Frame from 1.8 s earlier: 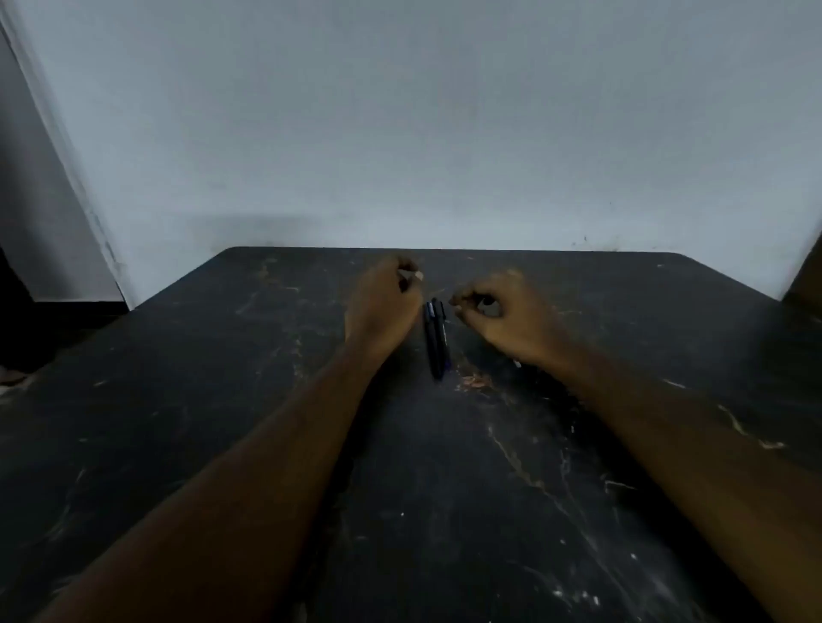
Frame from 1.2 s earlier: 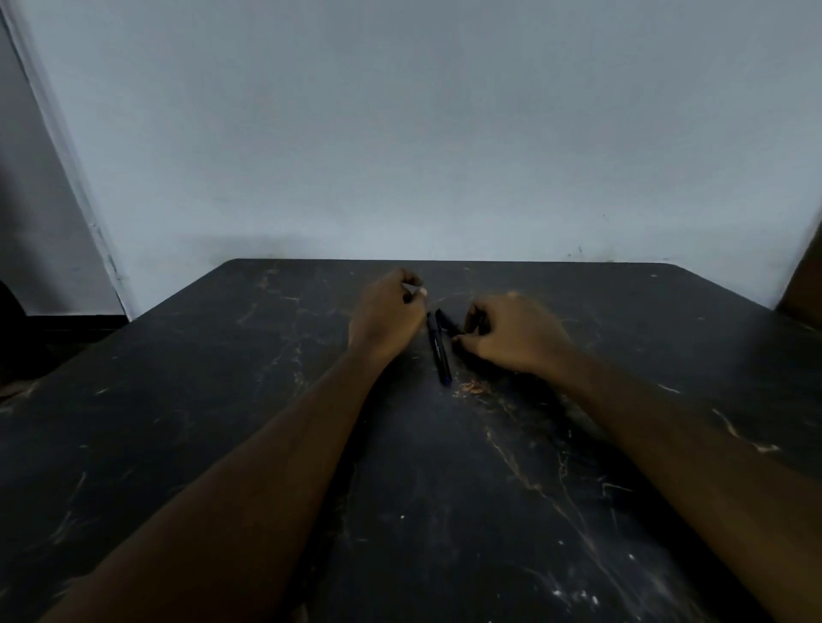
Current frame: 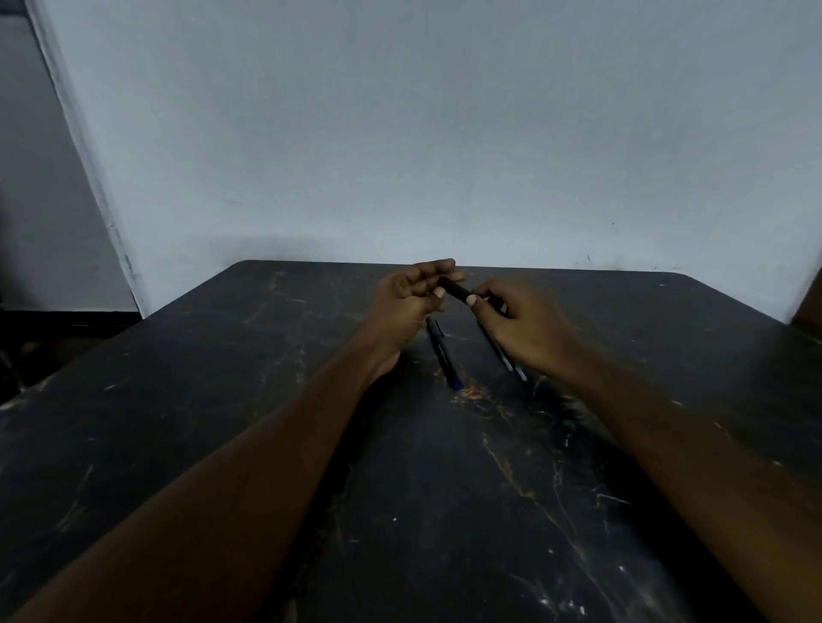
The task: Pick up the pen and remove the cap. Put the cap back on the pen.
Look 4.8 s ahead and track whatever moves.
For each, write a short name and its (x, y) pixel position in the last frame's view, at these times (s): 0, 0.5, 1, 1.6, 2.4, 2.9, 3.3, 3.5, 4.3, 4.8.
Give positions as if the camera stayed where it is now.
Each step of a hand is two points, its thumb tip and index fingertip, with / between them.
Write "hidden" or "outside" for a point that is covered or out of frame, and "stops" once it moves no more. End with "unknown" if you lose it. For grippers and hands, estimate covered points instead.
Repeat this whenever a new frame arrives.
black pen barrel: (483, 303) (482, 301) (469, 299) (503, 303) (484, 302) (479, 298) (485, 294) (484, 300) stops
black pen cap: (451, 286) (448, 286) (432, 278) (381, 334) hidden hidden (368, 322) (368, 322) hidden hidden
blue-tipped pen grip section: hidden hidden hidden (482, 291) (456, 288) (454, 277) (457, 277) (453, 281) stops
left hand: (440, 293)/(448, 270) (438, 278)/(442, 272) (420, 267)/(425, 260) (368, 306)/(374, 310) (452, 282)/(454, 274) (445, 263)/(454, 265) (447, 259)/(455, 264) (451, 270)/(453, 265) (449, 260)/(447, 275) (449, 262)/(446, 277)
right hand: (471, 295)/(470, 303) (468, 291)/(464, 308) (456, 296)/(466, 315) (484, 301)/(494, 316) (474, 298)/(471, 311) (468, 288)/(459, 309) (472, 288)/(467, 301) (471, 291)/(466, 310) stops

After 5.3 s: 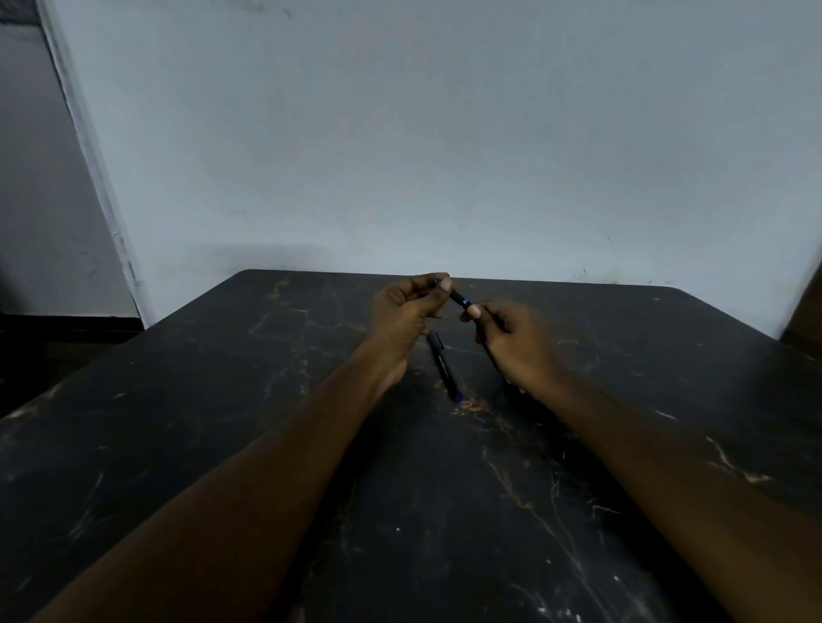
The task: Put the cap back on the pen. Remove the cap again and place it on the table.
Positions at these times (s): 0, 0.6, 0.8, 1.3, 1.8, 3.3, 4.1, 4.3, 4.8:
black pen barrel: (484, 316) (483, 315) (483, 315) (489, 319) (494, 319) (494, 315) (496, 315) (496, 316) (554, 322)
blue-tipped pen grip section: (453, 294) (448, 292) (443, 287) (411, 272) (389, 316) hidden (398, 341) stops
blue ink refill: hidden hidden hidden (455, 301) (462, 303) (465, 302) (451, 317) (459, 321) (532, 338)
left hand: (448, 282)/(451, 282) (451, 281)/(451, 288) (444, 271)/(443, 285) (410, 257)/(416, 274) (407, 311)/(390, 309) (452, 286)/(453, 296) (418, 276)/(423, 284) (428, 281)/(431, 289) (444, 294)/(444, 291)
right hand: (472, 303)/(469, 325) (470, 305)/(464, 322) (472, 305)/(466, 321) (474, 307)/(463, 299) (477, 309)/(468, 304) (475, 306)/(464, 301) (463, 315)/(470, 325) (462, 319)/(472, 334) (528, 336)/(543, 346)

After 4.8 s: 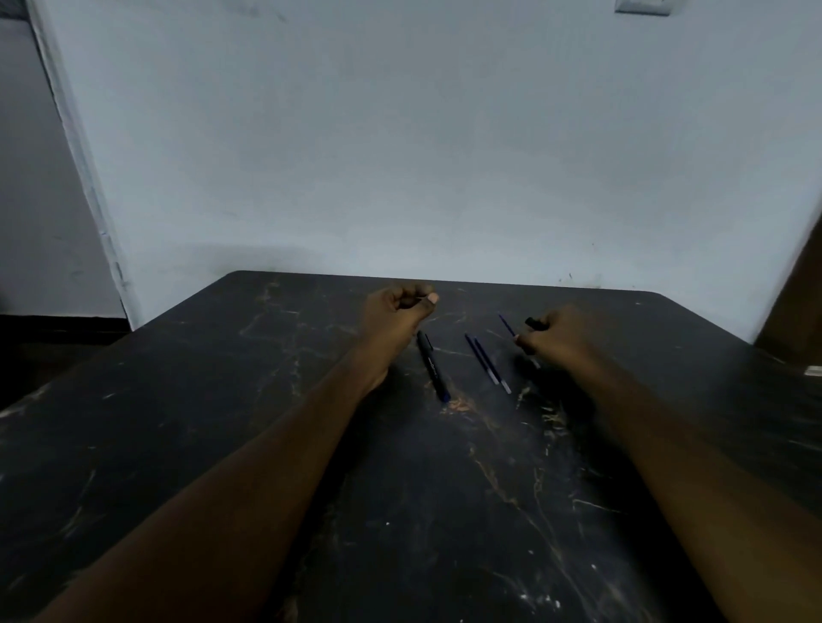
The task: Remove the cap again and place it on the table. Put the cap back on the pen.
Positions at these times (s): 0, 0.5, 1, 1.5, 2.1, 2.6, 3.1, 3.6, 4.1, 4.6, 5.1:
black pen barrel: (539, 325) (544, 330) (518, 326) (506, 333) (493, 315) (501, 307) (487, 325) (482, 325) (472, 320) (473, 310) (479, 310)
blue-tipped pen grip section: (388, 344) (388, 344) (388, 344) (388, 344) (388, 344) (388, 344) (388, 344) (388, 344) (388, 344) (388, 344) (391, 321)
blue ink refill: (492, 365) (492, 365) (492, 365) (497, 368) (461, 324) (440, 307) (424, 296) (428, 299) (443, 302) (439, 292) (447, 288)
left hand: (433, 297)/(434, 294) (436, 301)/(437, 300) (434, 299)/(434, 298) (431, 298)/(430, 299) (433, 283)/(437, 300) (404, 272)/(410, 283) (378, 268)/(386, 277) (389, 271)/(399, 283) (427, 287)/(428, 297) (426, 289)/(428, 287) (399, 327)/(384, 318)
right hand: (515, 339)/(529, 348) (520, 343)/(540, 354) (496, 339)/(516, 349) (489, 352)/(514, 359) (459, 317)/(476, 332) (470, 293)/(476, 316) (470, 325)/(468, 320) (465, 326)/(463, 313) (453, 315)/(451, 309) (457, 302)/(451, 301) (465, 300)/(459, 303)

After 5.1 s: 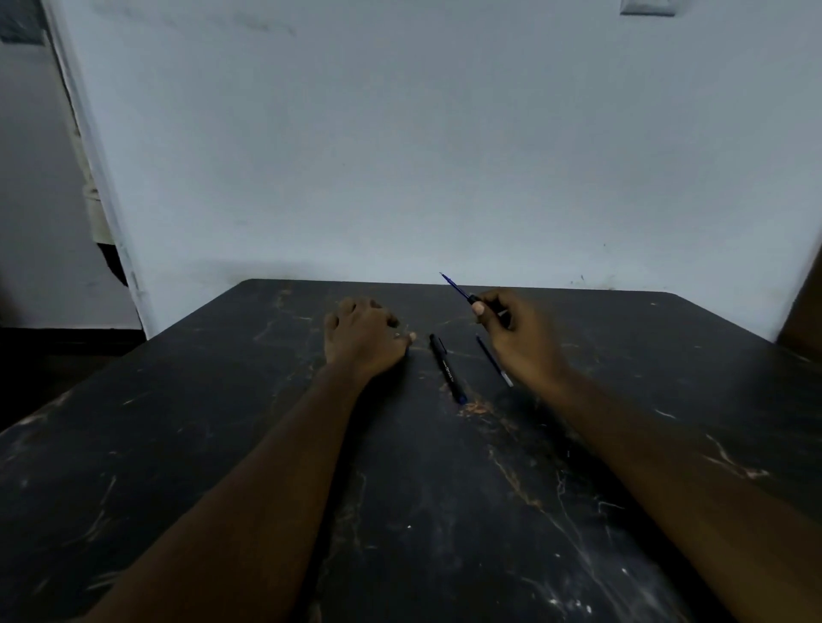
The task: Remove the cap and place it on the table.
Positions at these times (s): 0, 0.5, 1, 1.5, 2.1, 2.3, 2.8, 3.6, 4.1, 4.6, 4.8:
blue-tipped pen grip section: (405, 324) (407, 302) (409, 279) (413, 285) (430, 291) (439, 295) (445, 298) (450, 296) stops
left hand: (412, 330)/(397, 321) (412, 333)/(411, 316) (411, 275)/(415, 278) (415, 277)/(422, 288) (435, 283)/(432, 290) (445, 290)/(441, 296) (449, 295)/(448, 299) (456, 302)/(455, 289) (448, 290)/(451, 292) (447, 288)/(450, 300) (445, 293)/(454, 286)
right hand: (479, 301)/(473, 304) (483, 302)/(478, 305) (470, 311)/(467, 310) (469, 314)/(467, 312) (467, 316)/(467, 308) (463, 320)/(466, 310) (469, 320)/(471, 305) (476, 309)/(469, 307) stops

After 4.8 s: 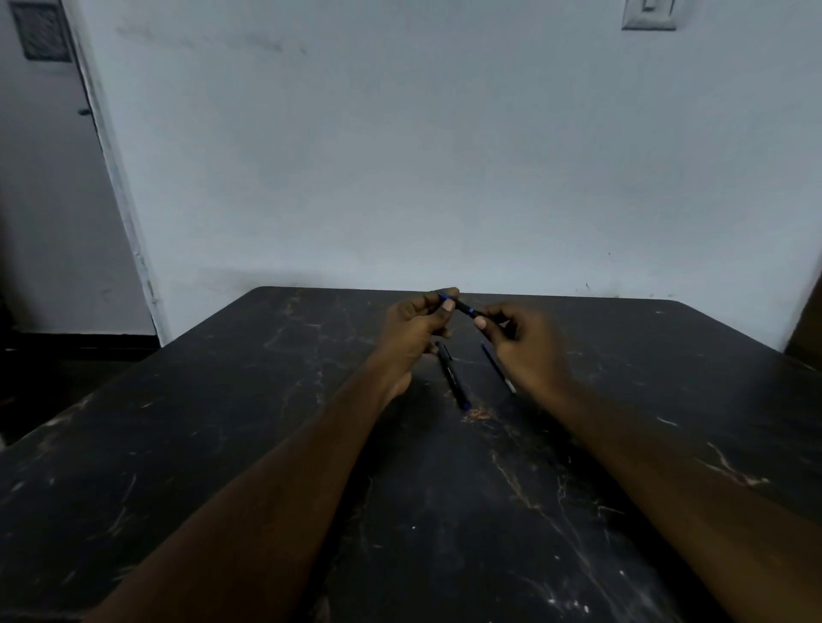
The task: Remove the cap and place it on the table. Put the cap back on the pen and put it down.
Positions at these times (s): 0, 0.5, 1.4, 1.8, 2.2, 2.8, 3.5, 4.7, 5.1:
black pen cap: hidden hidden hidden hidden hidden hidden (386, 364) (406, 292) (420, 295)
left hand: (450, 302)/(459, 295) (444, 294)/(447, 304) (454, 298)/(456, 291) (449, 296)/(452, 298) (450, 290)/(454, 302) (445, 292)/(449, 302) (421, 282)/(428, 301) (394, 286)/(405, 291) (410, 287)/(417, 288)
right hand: (480, 317)/(475, 313) (474, 319)/(473, 319) (477, 313)/(473, 310) (475, 313)/(473, 313) (473, 316)/(474, 312) (471, 316)/(467, 330) (471, 316)/(469, 327) (476, 320)/(477, 319) (475, 320)/(475, 316)

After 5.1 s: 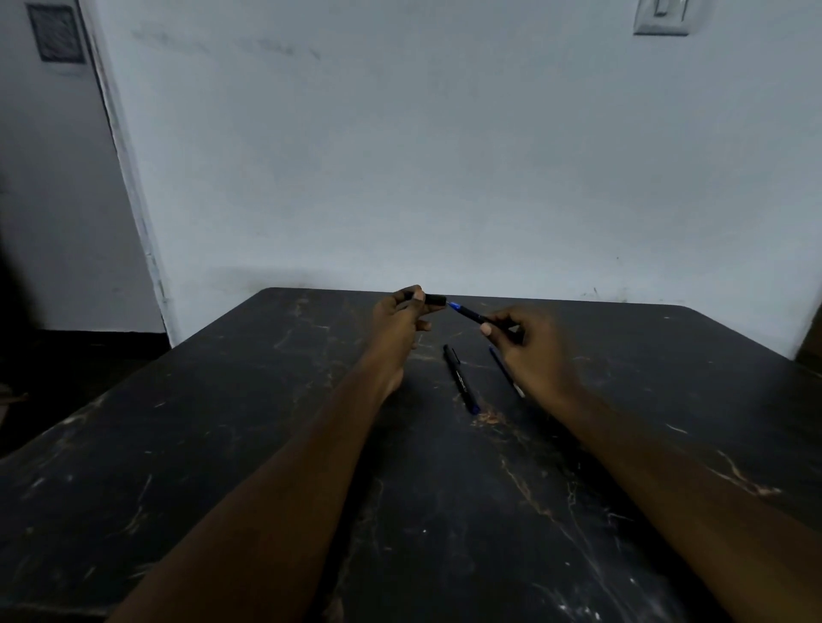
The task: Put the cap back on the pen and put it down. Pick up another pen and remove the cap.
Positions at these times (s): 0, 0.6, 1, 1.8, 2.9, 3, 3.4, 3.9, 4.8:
black pen barrel: (498, 328) (490, 327) (488, 324) (489, 333) (477, 331) (480, 329) (484, 322) (537, 348) (531, 363)
black pen cap: (430, 299) (442, 304) (446, 307) (450, 319) (439, 309) (444, 307) (454, 302) (511, 338) (512, 345)
left hand: (419, 290)/(426, 292) (435, 288)/(442, 294) (437, 293)/(445, 301) (443, 309)/(453, 315) (426, 293)/(431, 297) (430, 294)/(436, 300) (439, 298)/(441, 301) (468, 352)/(456, 346) (440, 334)/(429, 317)
right hand: (483, 324)/(484, 320) (480, 325)/(479, 322) (479, 322)/(477, 317) (483, 328)/(483, 336) (480, 329)/(481, 341) (482, 328)/(486, 340) (487, 321)/(490, 328) (530, 348)/(544, 365) (513, 333)/(525, 355)

